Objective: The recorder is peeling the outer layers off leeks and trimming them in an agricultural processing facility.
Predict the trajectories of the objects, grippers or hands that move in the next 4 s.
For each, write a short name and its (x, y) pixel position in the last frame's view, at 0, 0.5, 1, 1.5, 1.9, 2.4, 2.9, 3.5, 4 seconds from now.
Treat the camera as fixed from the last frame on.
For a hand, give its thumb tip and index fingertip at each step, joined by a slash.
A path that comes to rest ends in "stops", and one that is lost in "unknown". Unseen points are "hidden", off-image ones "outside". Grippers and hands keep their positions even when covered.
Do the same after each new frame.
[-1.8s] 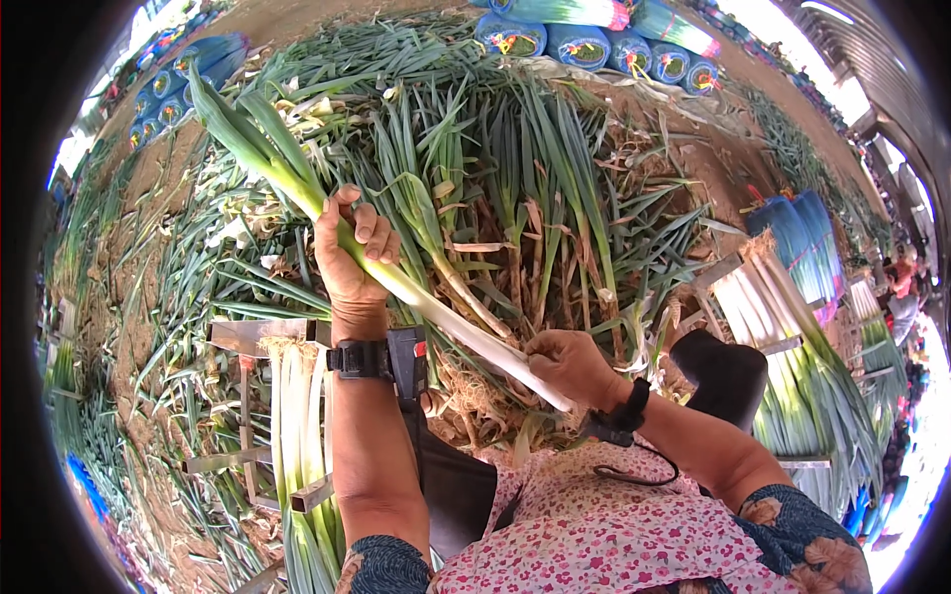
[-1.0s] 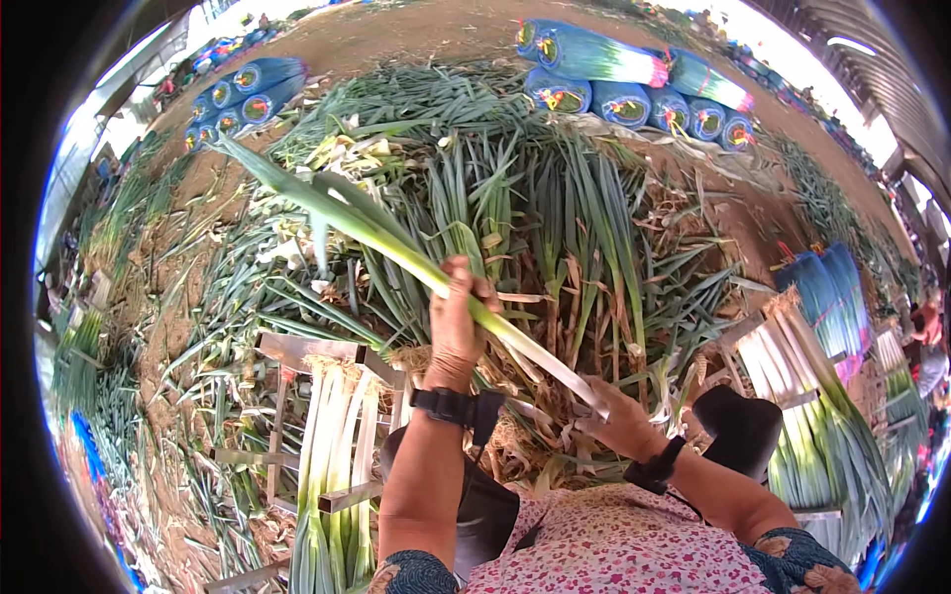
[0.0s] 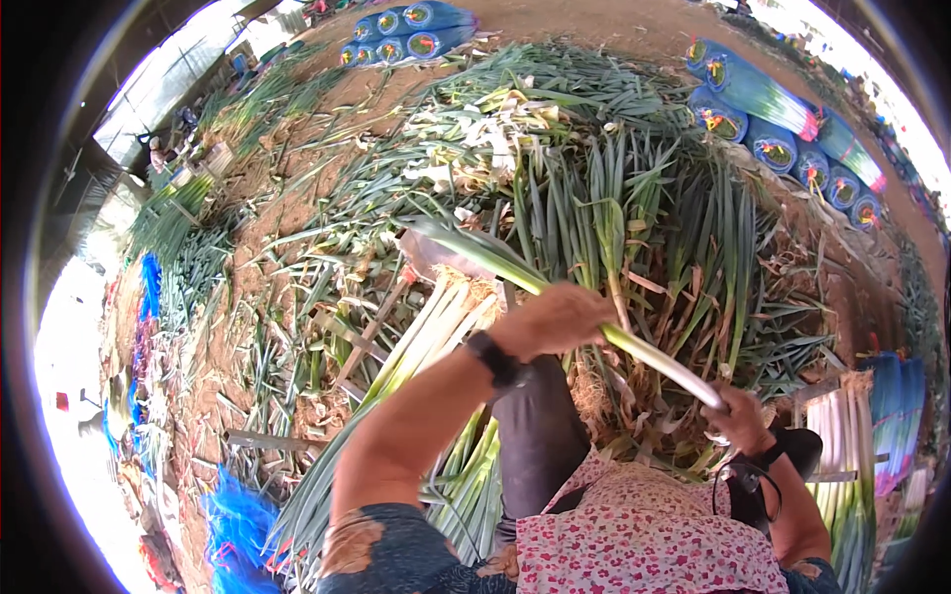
slender leek: (572, 307) (297, 382) (363, 355) (378, 368) (391, 357) (391, 357) hidden hidden hidden
large leek with long green leaves: (741, 297) (741, 297) (741, 297) (741, 297) (741, 297) (741, 297) (739, 341) (763, 302) (654, 236)
left hand: (592, 340)/(597, 320) (297, 389)/(293, 384) (369, 371)/(363, 358) (377, 385)/(373, 375) (366, 389)/(365, 378) (345, 328)/(344, 322) (657, 248)/(658, 252) (683, 274)/(681, 277) (674, 238)/(677, 249)
right hand: (705, 411)/(708, 392) (674, 401)/(674, 391) (690, 436)/(691, 432) (678, 447)/(680, 442) (668, 448)/(668, 441) (683, 429)/(682, 427) (713, 415)/(712, 418) (728, 384)/(728, 388) (686, 420)/(694, 411)

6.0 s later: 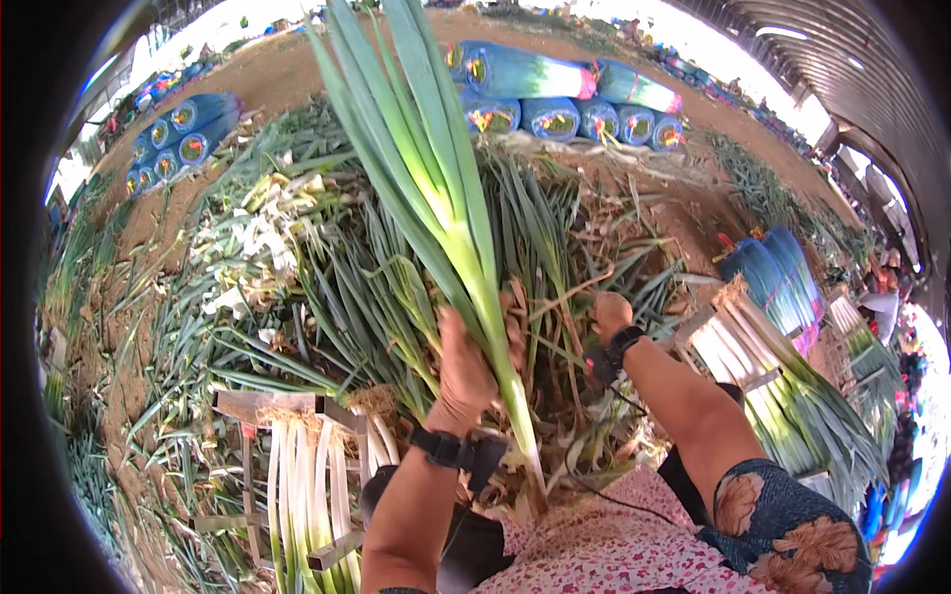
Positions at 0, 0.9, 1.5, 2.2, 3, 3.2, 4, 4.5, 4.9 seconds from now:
large leek with long green leaves: (475, 282) (422, 314) (424, 314) (402, 310) (369, 333) (359, 347) (356, 359) (365, 425) (301, 377)
left hand: (429, 319)/(485, 316) (412, 309)/(429, 299) (427, 309)/(415, 288) (420, 310)/(383, 289) (324, 296)/(348, 294) (301, 304)/(320, 303) (296, 315)/(304, 316) (296, 380)/(303, 392) (278, 352)/(295, 358)
right hand: (556, 301)/(553, 294) (487, 366)/(476, 346) (482, 380)/(478, 380) (478, 378)/(482, 371) (544, 443)/(533, 420) (596, 463)/(598, 453) (598, 458)/(586, 440) (598, 487)/(584, 477) (666, 470)/(659, 433)

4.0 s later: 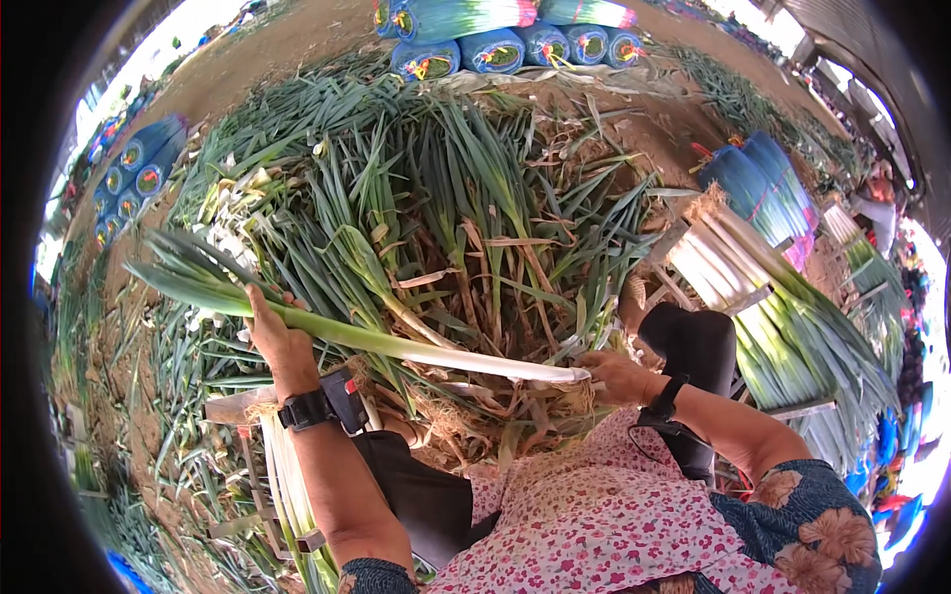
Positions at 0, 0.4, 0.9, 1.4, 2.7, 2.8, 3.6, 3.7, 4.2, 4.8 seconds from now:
large leek with long green leaves: (305, 322) (319, 388) (279, 347) (296, 286) (300, 321) (303, 322) (341, 308) (341, 305) (359, 306) (366, 312)
left hand: (249, 289)/(260, 288) (268, 351)/(277, 361) (243, 328)/(262, 330) (282, 242)/(289, 252) (283, 292)/(282, 285) (286, 294)/(284, 285) (375, 296)/(344, 272) (379, 295)/(348, 272) (402, 295)/(365, 273) (403, 302)/(366, 282)
right hand: (586, 398)/(573, 378) (575, 438)/(563, 424) (658, 415)/(648, 373) (515, 404)/(503, 362) (459, 387)/(460, 370) (460, 385)/(461, 370) (480, 351)/(480, 345) (484, 363)/(485, 352) (485, 364)/(480, 349) (490, 364)/(492, 358)

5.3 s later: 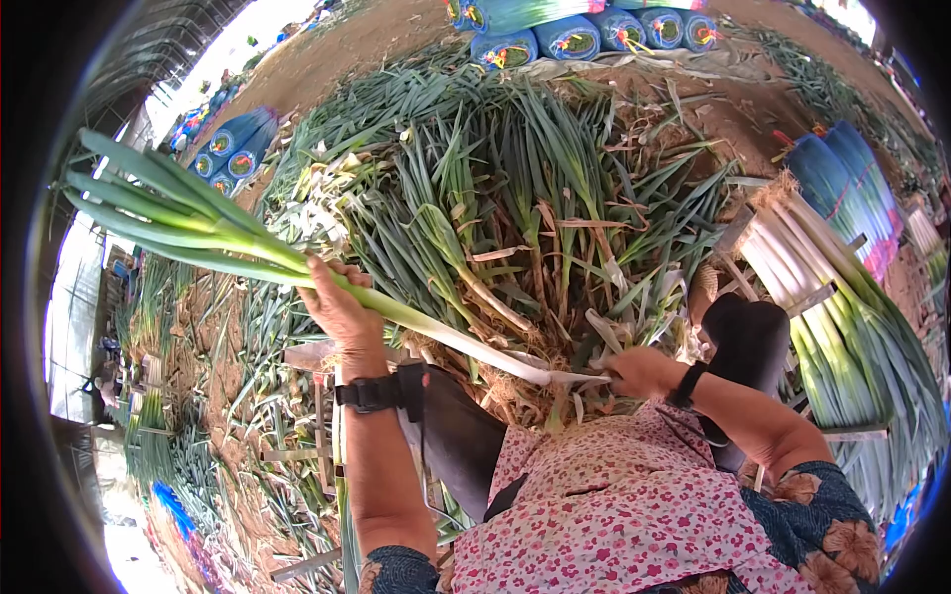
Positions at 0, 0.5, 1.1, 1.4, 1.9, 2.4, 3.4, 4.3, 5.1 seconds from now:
large leek with long green leaves: (334, 285) (392, 263) (367, 286) (382, 278) (454, 260) (354, 288) (395, 254) (266, 333) (274, 389)
long green outer leek leaf: hidden hidden hidden hidden (421, 194) (644, 161) hidden hidden hidden
left hand: (318, 253)/(320, 253) (386, 248)/(380, 252) (323, 296)/(353, 266) (344, 285)/(370, 261) (423, 240)/(436, 224) (335, 268)/(350, 259) (377, 256)/(392, 251) (231, 295)/(227, 303) (242, 401)/(251, 380)
right hand: (615, 379)/(617, 371) (527, 363)/(526, 334) (541, 388)/(536, 378) (532, 371)/(527, 350) (465, 291)/(459, 257) (627, 215)/(641, 209) (458, 310)/(457, 286) (614, 397)/(613, 388) (507, 415)/(490, 379)

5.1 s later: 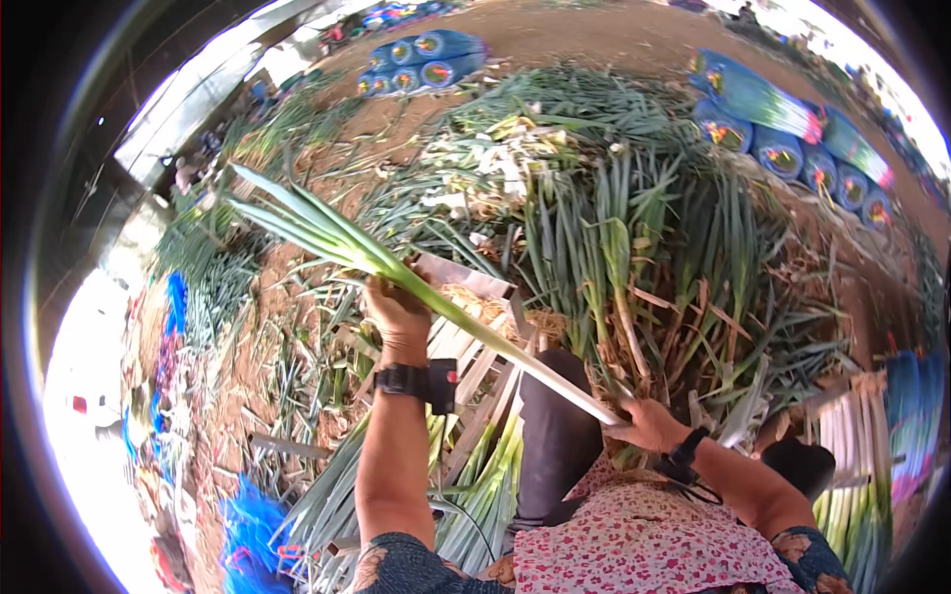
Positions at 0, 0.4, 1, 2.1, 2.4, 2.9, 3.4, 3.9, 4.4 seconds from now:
large leek with long green leaves: (409, 282) (351, 323) (380, 393) (339, 388) (354, 399) (357, 404) (378, 390) (405, 371) (405, 371)
left hand: (368, 272)/(392, 260) (340, 322)/(340, 317) (420, 415)/(401, 385) (345, 423)/(339, 412) (367, 421)/(362, 414) (372, 420)/(368, 412) (376, 410)/(374, 408) (376, 411)/(373, 405) (342, 361)/(339, 344)
right hand: (611, 434)/(612, 396) (619, 365)/(616, 345) (567, 337)/(556, 319) (551, 409)/(543, 375) (551, 413)/(547, 379) (543, 409)/(544, 375) (542, 406)/(537, 375) (547, 403)/(543, 369) (656, 427)/(655, 424)

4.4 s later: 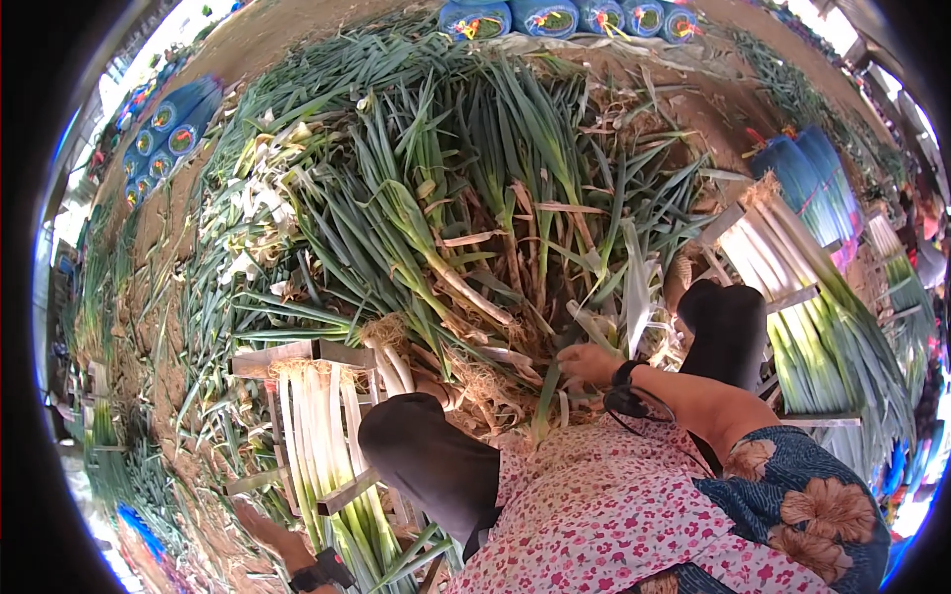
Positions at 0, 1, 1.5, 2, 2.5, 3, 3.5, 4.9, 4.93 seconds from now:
leek with thick stalk: (496, 186) (493, 208) (441, 252) (396, 250) (311, 279) (409, 232) (391, 252) (315, 254) (324, 254)
bent leek leaf with dry sheath: hidden hidden (477, 221) (496, 272) hidden hidden hidden hidden hidden
long green outer leek leaf: hidden hidden hidden hidden hidden (372, 164) (563, 170) hidden hidden
left hand: (252, 523)/(238, 510) (411, 231)/(416, 225) (439, 219)/(449, 214) (396, 218)/(404, 220) (277, 240)/(287, 241) (376, 223)/(400, 207) (374, 219)/(379, 231) (301, 215)/(310, 228) (302, 217)/(311, 232)
right hand: (548, 371)/(546, 364) (506, 273)/(507, 286) (547, 374)/(549, 365) (509, 307)/(503, 307) (623, 378)/(629, 368) (456, 304)/(453, 264) (525, 255)/(518, 238) (617, 394)/(622, 378) (605, 387)/(612, 369)

